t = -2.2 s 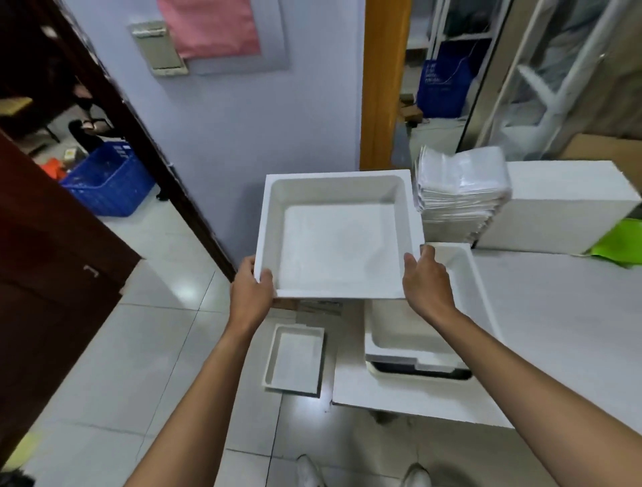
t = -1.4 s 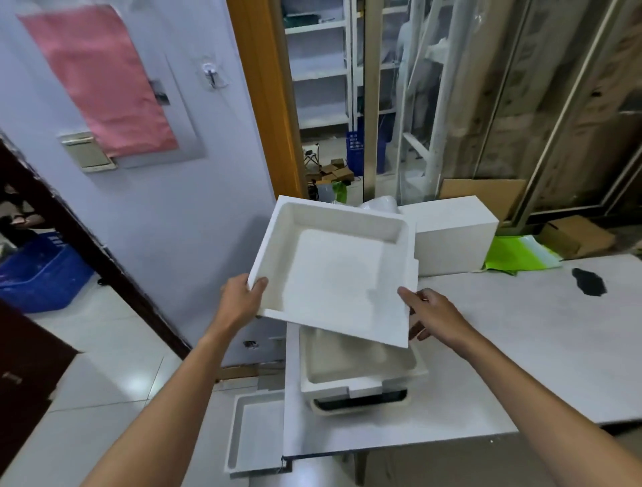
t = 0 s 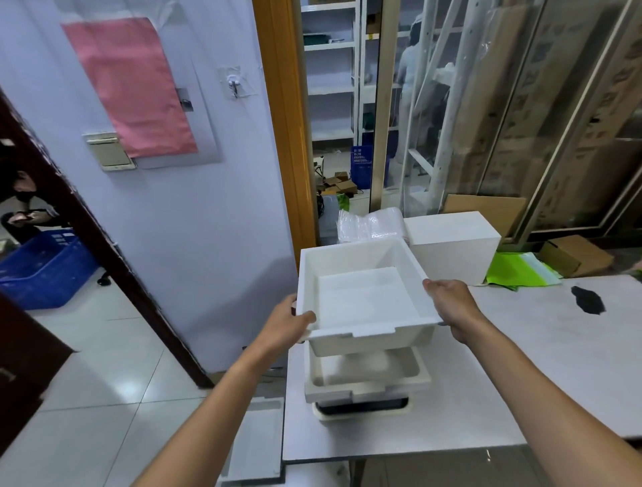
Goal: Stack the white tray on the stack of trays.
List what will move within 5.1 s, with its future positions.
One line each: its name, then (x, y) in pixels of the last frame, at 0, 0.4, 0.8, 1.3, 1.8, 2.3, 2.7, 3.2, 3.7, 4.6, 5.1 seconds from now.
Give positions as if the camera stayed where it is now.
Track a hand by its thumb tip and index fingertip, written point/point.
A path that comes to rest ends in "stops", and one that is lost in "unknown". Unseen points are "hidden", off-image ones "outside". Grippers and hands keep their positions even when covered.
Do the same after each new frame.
white plastic tray: (363, 291) (363, 314) (358, 322) (358, 311) (359, 312) (359, 325) (358, 331) (356, 337) (356, 341) (356, 344) (356, 349)
left hand: (313, 315)/(310, 299) (309, 332)/(311, 319) (308, 342)/(297, 322) (305, 323)/(297, 305) (307, 315)/(302, 308) (311, 334)/(304, 316) (313, 347)/(307, 321) (312, 357)/(303, 327) (314, 369)/(303, 332) (314, 373)/(305, 333) (324, 317)/(303, 301)
right hand: (426, 280)/(419, 295) (424, 308)/(424, 317) (420, 320)/(418, 321) (415, 309)/(408, 313) (417, 302)/(410, 301) (414, 315)/(409, 306) (414, 325)/(410, 315) (415, 334)/(411, 322) (416, 340)/(414, 325) (415, 347)/(412, 327) (390, 316)/(395, 297)

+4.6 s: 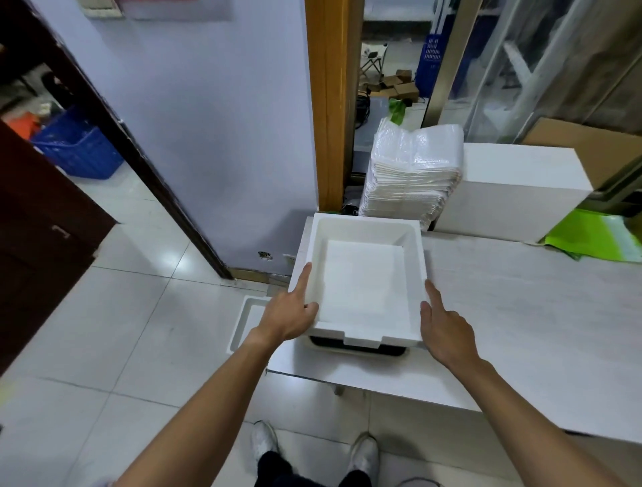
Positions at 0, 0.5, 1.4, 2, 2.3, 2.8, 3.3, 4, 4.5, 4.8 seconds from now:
left hand: (308, 304)/(307, 262) (332, 248)/(314, 224) (343, 237)/(324, 209) (327, 268)/(307, 244) (323, 285)/(310, 258) (272, 282)/(268, 264) (174, 272)/(178, 275) (193, 307)/(190, 306) (222, 343)/(219, 341) (230, 344)/(227, 337)
right hand: (427, 303)/(431, 280) (410, 262)/(423, 241) (395, 238)/(406, 221) (400, 272)/(415, 256) (405, 285)/(418, 266) (372, 264)/(389, 246) (253, 256)/(265, 253) (249, 310)/(261, 307) (272, 341)/(281, 340) (272, 352)/(284, 347)

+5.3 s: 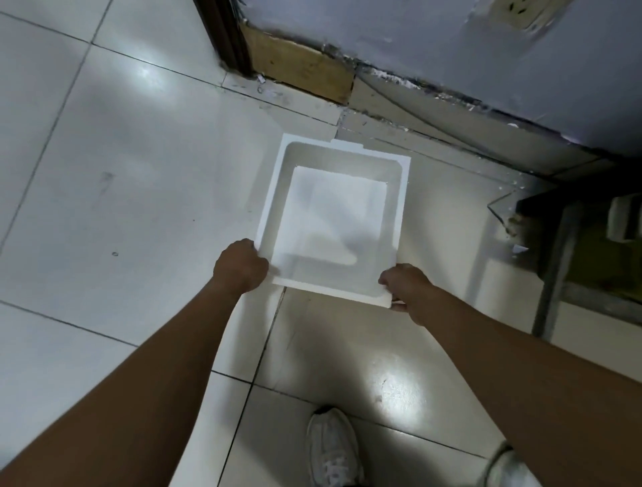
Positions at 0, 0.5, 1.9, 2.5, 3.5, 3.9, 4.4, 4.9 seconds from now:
white plastic tray: (334, 219) (334, 179) hidden hidden hidden hidden hidden hidden
left hand: (255, 259)/(256, 256) (212, 250)/(226, 238) unknown
right hand: (382, 283)/(380, 277) (430, 260)/(420, 250) unknown

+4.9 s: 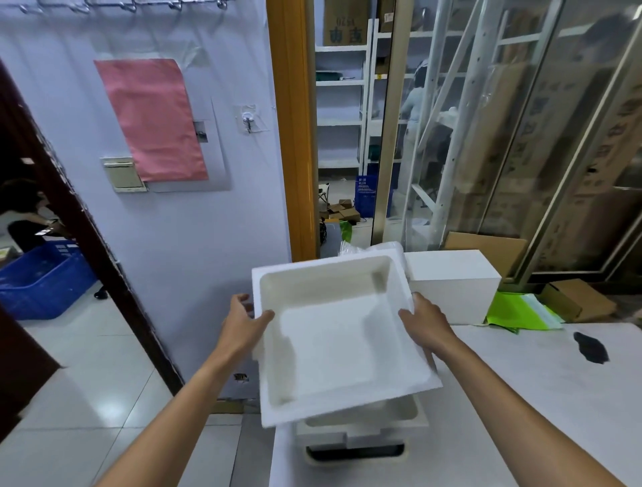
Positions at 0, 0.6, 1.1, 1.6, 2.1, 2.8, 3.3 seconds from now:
white plastic tray: (341, 336) (334, 356) (328, 300) (342, 336) (352, 355) (355, 360) (356, 363)
left hand: (272, 311)/(251, 296) (271, 315)/(269, 316) (268, 319)/(271, 316) (287, 354)/(293, 355) (301, 371)/(304, 363) (304, 374)/(299, 357) (304, 376)/(306, 370)
right hand: (403, 310)/(403, 302) (386, 294)/(392, 287) (371, 304)/(384, 299) (404, 349)/(404, 334) (412, 361)/(411, 346) stops

